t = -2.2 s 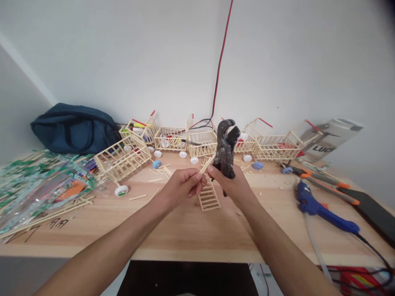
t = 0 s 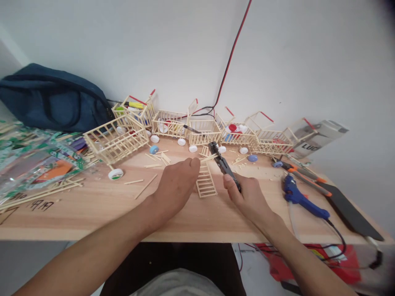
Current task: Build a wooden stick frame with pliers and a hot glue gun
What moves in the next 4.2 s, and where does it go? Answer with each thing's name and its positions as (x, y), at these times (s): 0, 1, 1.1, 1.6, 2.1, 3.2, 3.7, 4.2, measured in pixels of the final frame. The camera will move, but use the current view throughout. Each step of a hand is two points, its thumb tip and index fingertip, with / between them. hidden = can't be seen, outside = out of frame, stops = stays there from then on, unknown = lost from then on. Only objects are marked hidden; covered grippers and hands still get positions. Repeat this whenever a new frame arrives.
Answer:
black cutting pliers: (225, 168) (256, 168) (258, 168) (246, 176) (255, 177) stops
wooden stick: (205, 160) (219, 170) (218, 172) (208, 180) (206, 177) (213, 173) (235, 158) hidden
wooden stick: (205, 159) (219, 169) (217, 171) (207, 179) (205, 177) (214, 172) (237, 158) hidden
left hand: (187, 172)/(192, 174) (212, 176)/(212, 184) (218, 175)/(219, 182) (219, 176)/(219, 182) (213, 171)/(210, 173) (174, 134)/(180, 135) (178, 156)/(185, 150) (184, 166)/(184, 175)
right hand: (224, 177)/(230, 192) (253, 178)/(255, 198) (253, 176)/(258, 193) (239, 180)/(255, 180) (238, 180)/(235, 175) (219, 182)/(218, 192) (231, 170)/(226, 176) unknown

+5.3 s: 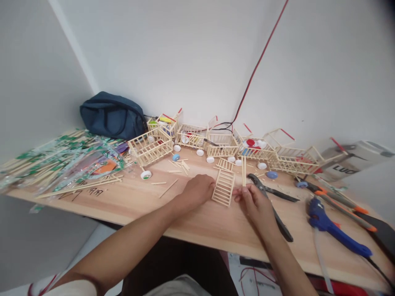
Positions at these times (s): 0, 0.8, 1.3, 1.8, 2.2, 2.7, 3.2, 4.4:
wooden stick: (243, 175) (248, 175) (250, 171) (248, 157) (245, 160) (240, 161) (246, 158) (245, 159)
wooden stick: (245, 175) (250, 175) (252, 171) (250, 157) (246, 159) (241, 160) (247, 158) (246, 159)
wooden stick: (169, 188) (171, 183) (204, 180) (231, 170) stops
left hand: (214, 185)/(214, 194) (173, 184)/(171, 186) (191, 180)/(192, 184) (223, 166)/(226, 169) (225, 167)/(227, 171) (224, 166)/(228, 170) (216, 162)/(224, 164) (220, 167)/(219, 170)
right hand: (242, 188)/(237, 193) (246, 188)/(242, 195) (249, 187)/(244, 193) (250, 169)/(245, 173) (248, 171)/(244, 175) (244, 174)/(241, 177) (247, 171)/(244, 175) (246, 172)/(244, 176)

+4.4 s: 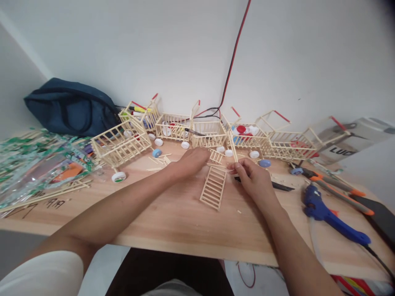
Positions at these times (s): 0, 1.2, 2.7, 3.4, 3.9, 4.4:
ladder-shaped wooden stick frame: (214, 187) (214, 187) (216, 190) (219, 189) (221, 189) (166, 174)
wooden stick: (233, 150) (234, 152) (235, 150) (233, 157) (240, 148) (249, 147)
wooden stick: (235, 150) (236, 152) (237, 150) (234, 156) (242, 148) (252, 146)
wooden stick: (217, 167) (188, 200) stops
left hand: (207, 160)/(206, 164) (159, 193)/(165, 195) (206, 184)/(208, 175) (219, 193)/(217, 178) (221, 195)/(215, 173) (156, 181)/(161, 160)
right hand: (235, 165)/(233, 169) (235, 168)/(229, 171) (238, 167)/(234, 171) (238, 169)/(235, 176) (244, 165)/(239, 173) (252, 163)/(246, 169)

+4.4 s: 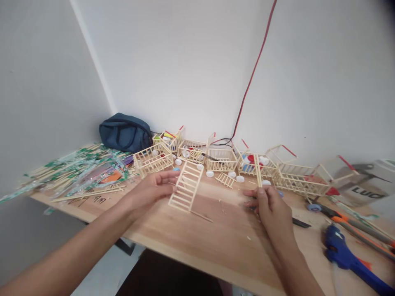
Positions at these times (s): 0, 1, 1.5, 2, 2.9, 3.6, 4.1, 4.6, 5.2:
ladder-shaped wooden stick frame: (186, 187) (144, 153) stops
wooden stick: (257, 173) (249, 175) (247, 175) (241, 176) (206, 180) (211, 185) (211, 183) (212, 181) (210, 180)
wooden stick: (260, 173) (247, 174) (245, 174) (238, 174) (201, 179) (205, 185) stops
left hand: (181, 189)/(184, 175) (141, 154)/(140, 148) (138, 167)/(144, 160) (163, 178)/(172, 168) (198, 174)/(198, 174) (180, 172)/(181, 174) (179, 172)/(180, 174) (178, 173)/(183, 174) (194, 172)/(196, 170)
right hand: (259, 188)/(256, 194) (251, 191)/(248, 196) (249, 191)/(246, 196) (244, 192)/(241, 198) (219, 188)/(218, 196) (223, 192)/(223, 195) (224, 191)/(221, 193) (223, 189)/(221, 192) (219, 190)/(217, 194)

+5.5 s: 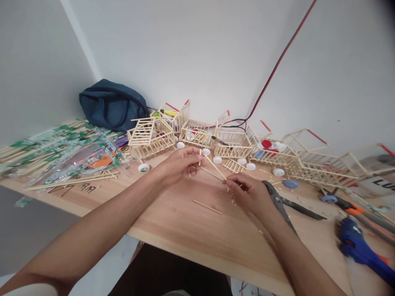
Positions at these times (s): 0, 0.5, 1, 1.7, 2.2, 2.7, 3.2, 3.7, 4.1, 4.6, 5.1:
wooden stick: (217, 168) (222, 185) (226, 185) (224, 187) (222, 189) (222, 192) (221, 195) (224, 192) (219, 193) (205, 191) (201, 193)
short wooden stick: (200, 158) (206, 163) (211, 164) (210, 167) (210, 169) (209, 170) (208, 172) (213, 169) hidden hidden hidden
left hand: (206, 157)/(203, 159) (212, 168)/(214, 167) (212, 169)/(214, 176) (212, 170)/(211, 177) (211, 170)/(213, 175) (214, 170)/(213, 177) (213, 171)/(212, 179) (217, 169)/(217, 177) (222, 174)/(217, 182) (222, 176)/(217, 182) (224, 182)/(218, 190)
right hand: (228, 181)/(225, 185) (222, 186)/(220, 189) (225, 185)/(222, 187) (224, 188)/(219, 188) (221, 189)/(218, 190) (221, 188)/(220, 192) (219, 191)/(218, 195) (220, 185)/(222, 195) (216, 186)/(221, 199) (219, 184)/(219, 193) (223, 180)/(223, 184)

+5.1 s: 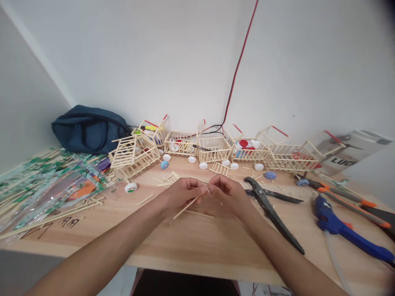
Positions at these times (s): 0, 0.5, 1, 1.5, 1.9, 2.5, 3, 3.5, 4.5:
wooden stick: (190, 203) (191, 206) (198, 197) (197, 197) (195, 198) (192, 198) (192, 199) (194, 199) (228, 171)
left hand: (209, 188)/(206, 196) (212, 190)/(205, 199) (202, 177)/(199, 184) (201, 177)/(199, 182) (202, 177)/(199, 183) (205, 185)/(203, 189) (201, 185)/(198, 189) (202, 180)/(200, 187) (203, 206)/(203, 204)
right hand: (209, 186)/(210, 190) (210, 183)/(212, 193) (205, 189)/(211, 194) (213, 180)/(218, 192) (205, 192)/(214, 196) (210, 186)/(203, 187) (209, 187)/(202, 184) (216, 182)/(214, 187) (225, 172)/(219, 175)

